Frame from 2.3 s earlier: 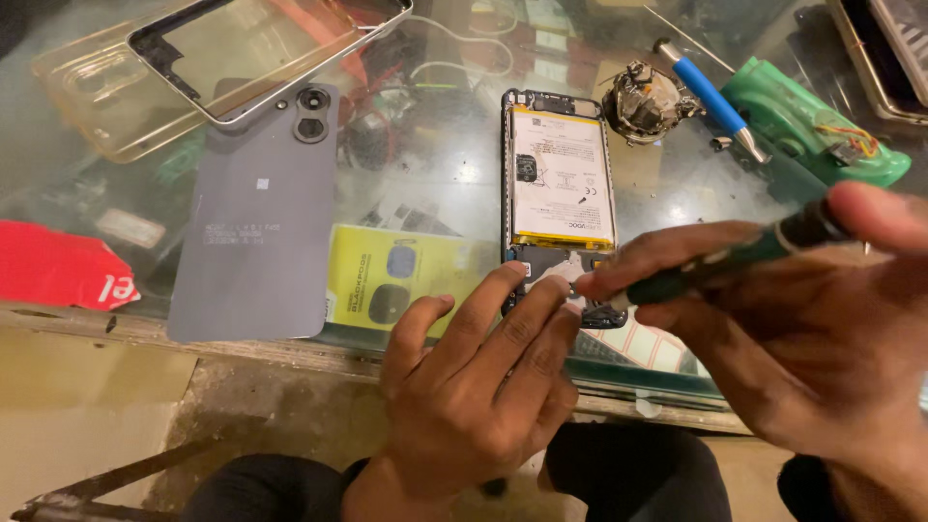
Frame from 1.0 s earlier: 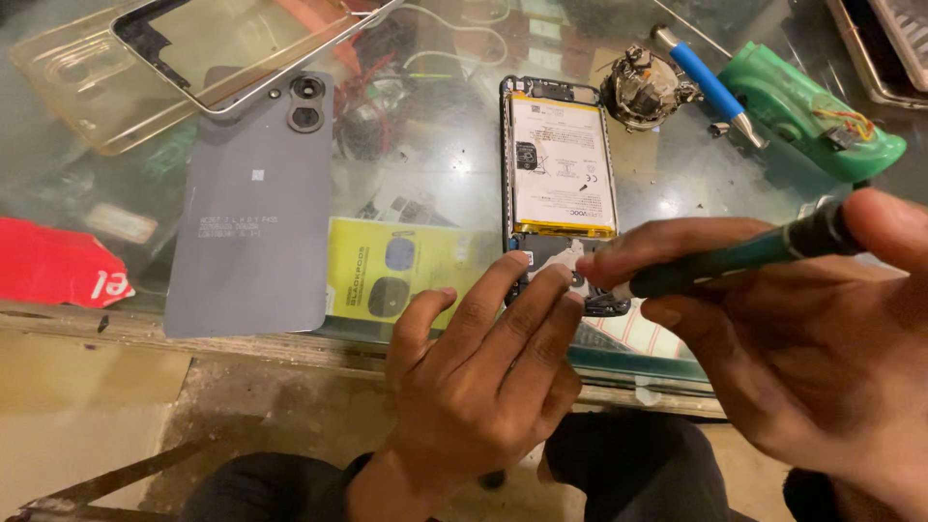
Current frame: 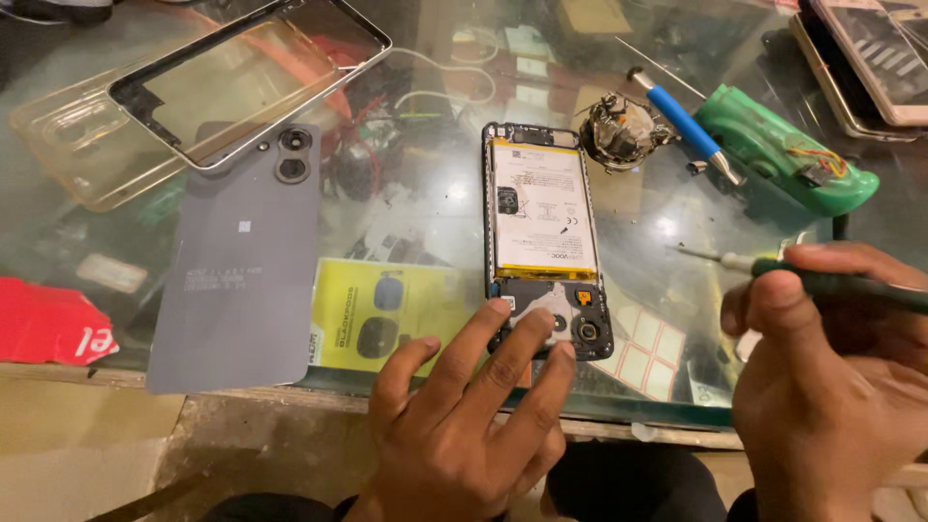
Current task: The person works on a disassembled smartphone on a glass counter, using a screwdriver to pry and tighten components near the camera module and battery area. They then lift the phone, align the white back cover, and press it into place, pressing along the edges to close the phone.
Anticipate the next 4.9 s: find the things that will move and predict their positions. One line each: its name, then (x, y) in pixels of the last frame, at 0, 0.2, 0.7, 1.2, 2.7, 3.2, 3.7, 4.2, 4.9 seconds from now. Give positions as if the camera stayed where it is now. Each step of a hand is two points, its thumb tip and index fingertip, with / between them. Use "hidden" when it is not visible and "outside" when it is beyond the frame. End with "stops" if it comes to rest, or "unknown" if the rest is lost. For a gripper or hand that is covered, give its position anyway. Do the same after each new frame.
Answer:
green and white screwdriver: (819, 278) (754, 277) (698, 278) (761, 356) (747, 430) (744, 434) (745, 437) (814, 306) (749, 320)
left hand: (544, 389)/(557, 346) (537, 397)/(551, 347) (537, 397)/(550, 347) (532, 392)/(547, 346) (549, 400)/(569, 350) (545, 402)/(571, 356) (543, 400)/(589, 352) (550, 391)/(584, 354) (550, 400)/(577, 349)
right hand: (786, 267)/(812, 248) (789, 294)/(760, 254) (718, 271)/(706, 273) (789, 377)/(793, 363) (774, 443)/(750, 414) (784, 446)/(764, 426) (756, 428)/(723, 435) (873, 344)/(832, 341) (773, 313)/(724, 306)

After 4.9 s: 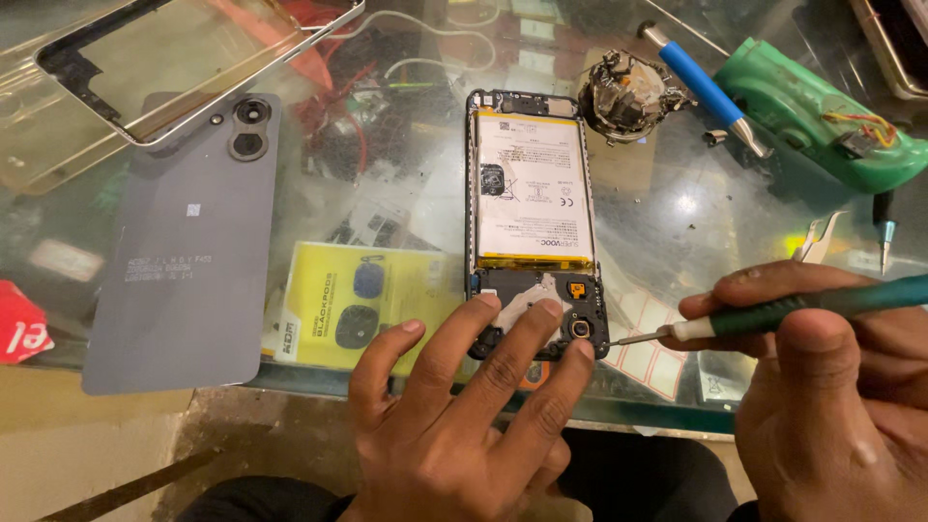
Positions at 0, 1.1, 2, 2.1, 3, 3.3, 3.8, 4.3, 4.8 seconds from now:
opened smartphone with exposed battery: (534, 222) (535, 219) (533, 215) (532, 216) (536, 210) (533, 211) (523, 221) (507, 268) (493, 257)
green and white screwdriver: (768, 315) (763, 319) (720, 287) (720, 292) (760, 305) (713, 339) (805, 313) (839, 291) (854, 285)
left hand: (542, 398)/(573, 344) (553, 399)/(575, 338) (540, 394)/(570, 332) (545, 398)/(572, 336) (541, 376)/(532, 328) (538, 374)/(529, 325) (453, 281)/(512, 214) (463, 338)/(480, 291) (515, 328)/(501, 298)
right hand: (797, 308)/(739, 297) (684, 352)/(683, 318) (654, 343)/(638, 308) (653, 344)/(640, 313) (668, 326)/(658, 292) (643, 339)/(646, 304) (781, 336)/(764, 312) (828, 302)/(818, 280) (874, 305)/(879, 282)

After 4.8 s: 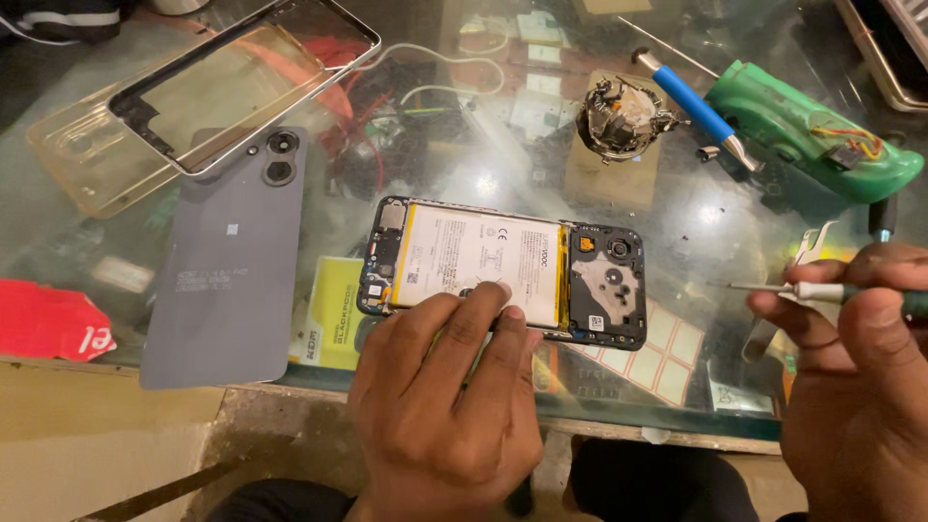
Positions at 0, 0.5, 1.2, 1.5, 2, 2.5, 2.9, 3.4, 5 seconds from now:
opened smartphone with exposed battery: (502, 273) (500, 280) (488, 293) (490, 293) stops
green and white screwdriver: (858, 296) (873, 62) (835, 79) (825, 81) (835, 84) (823, 86) (823, 85) (814, 93) (825, 82)
left hand: (523, 339)/(509, 310) (522, 406)/(506, 326) (509, 430)/(494, 348) (511, 428)/(496, 345) (514, 418)/(501, 344) (515, 413)/(503, 337) (516, 419)/(505, 342) stops
right hand: (879, 315)/(883, 292) outside/(864, 81) (826, 85)/(796, 77) (814, 83)/(780, 85) (855, 90)/(829, 70) (820, 89)/(788, 79) (823, 88)/(790, 74) (806, 97)/(782, 80) (834, 81)/(810, 67)

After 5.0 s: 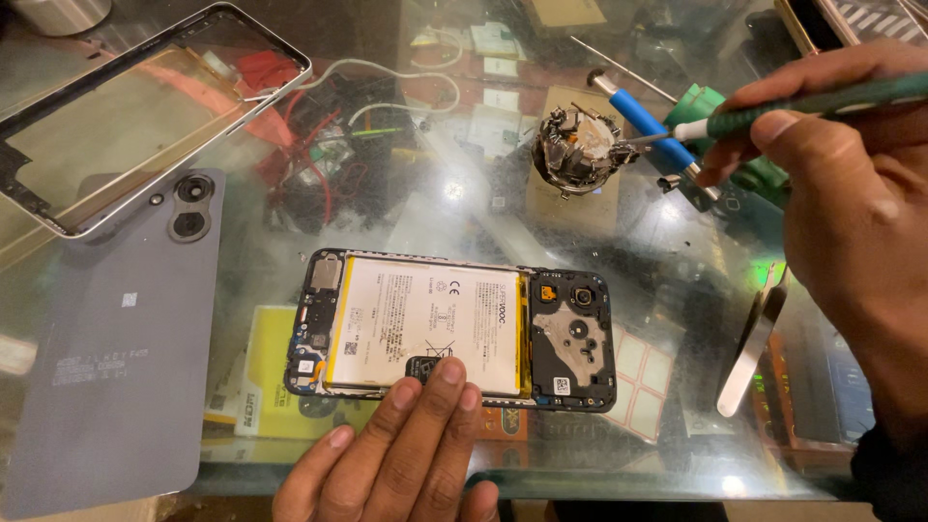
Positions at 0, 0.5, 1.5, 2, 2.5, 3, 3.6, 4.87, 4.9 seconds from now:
green and white screwdriver: (776, 113) (774, 115) (692, 123) (670, 107) (764, 94) (722, 345) (733, 369) (715, 412) (715, 412)
left hand: (482, 480)/(464, 393) (482, 478)/(464, 391) (486, 474)/(466, 386) (484, 471)/(468, 386) (501, 470)/(498, 382) (522, 461)/(522, 377) (525, 469)/(525, 381) (524, 471)/(521, 388) (524, 471)/(521, 388)
right hand: (785, 112)/(760, 98) (770, 121)/(744, 103) (626, 165)/(648, 141) (614, 150)/(640, 125) (670, 158)/(743, 80) (663, 404)/(698, 360) (679, 408)/(723, 383) (632, 444)/(653, 426) (627, 453)/(643, 428)

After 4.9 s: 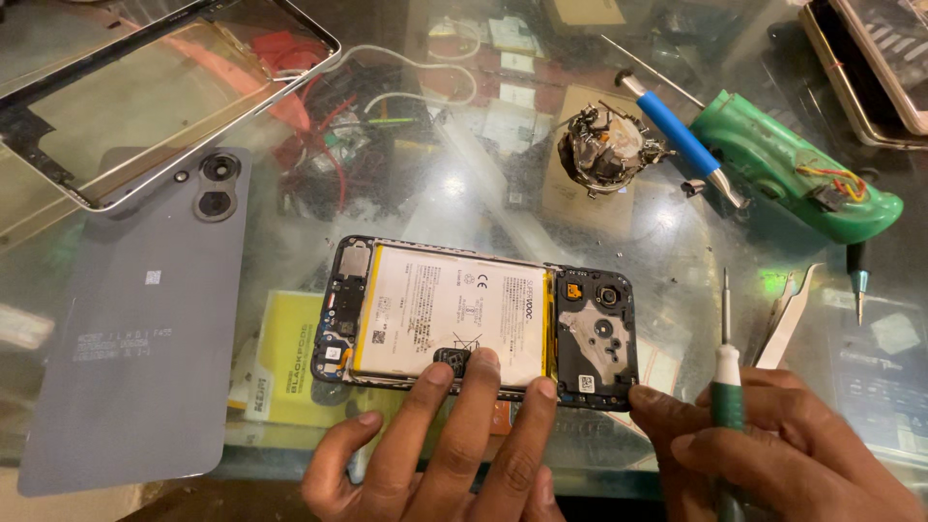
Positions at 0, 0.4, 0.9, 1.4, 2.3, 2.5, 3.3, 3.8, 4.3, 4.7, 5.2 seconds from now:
green and white screwdriver: (728, 413) (712, 409) (721, 401) (725, 402) (840, 350) (828, 342) (788, 343) (787, 346) (794, 377) (801, 396) (799, 379)
right hand: (637, 450)/(657, 426) (642, 468)/(668, 455) (654, 437)/(674, 432) (654, 430)/(677, 421) (905, 396)/(813, 353) (901, 350)/(792, 343) (809, 347)/(750, 336) (794, 357)/(741, 357) (717, 396)/(729, 362) (682, 392)/(761, 335) (697, 379)/(705, 350)

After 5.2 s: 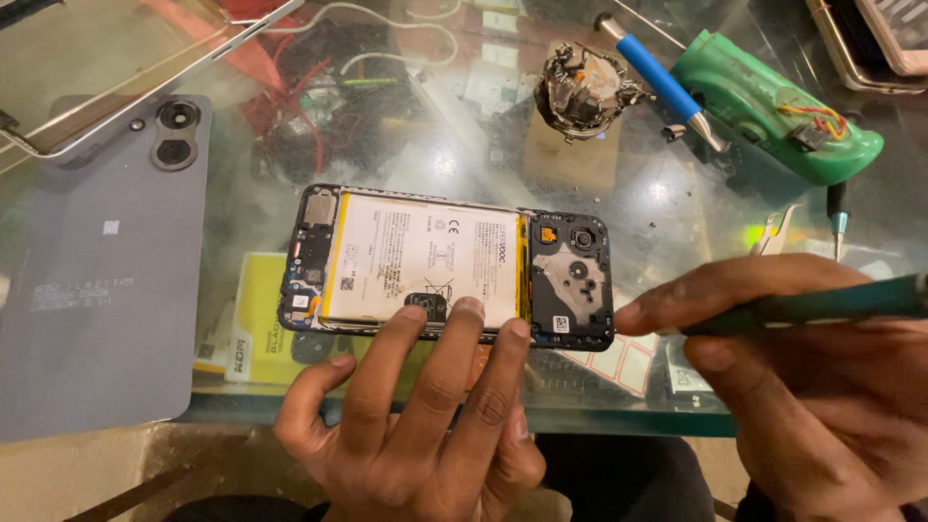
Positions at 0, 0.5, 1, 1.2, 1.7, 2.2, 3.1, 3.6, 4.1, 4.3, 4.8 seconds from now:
opened smartphone with exposed battery: (447, 267) (447, 266) (447, 266) (449, 266) (448, 264) (452, 264) (444, 271) (439, 287) (434, 310) (445, 295) (442, 310)
green and white screwdriver: (768, 312) (773, 317) (775, 307) (768, 314) (769, 310) (780, 319) (912, 33) (827, 90) (790, 96) (794, 92) (793, 89)
left hand: (504, 400)/(511, 328) (504, 400)/(511, 328) (504, 400)/(512, 327) (505, 400)/(510, 327) (508, 399)/(511, 323) (511, 393)/(515, 320) (503, 398)/(508, 323) (516, 403)/(530, 330) (533, 413)/(529, 296) (511, 385)/(506, 260) (521, 402)/(518, 274)
right hand: (670, 316)/(679, 291) (640, 313)/(738, 255) (691, 330)/(706, 313) (685, 341)/(729, 335) (680, 331)/(671, 318) (661, 288)/(710, 292) outside/(871, 29) (787, 68)/(750, 74) (778, 85)/(747, 76) (777, 75)/(749, 67) (778, 77)/(753, 68)

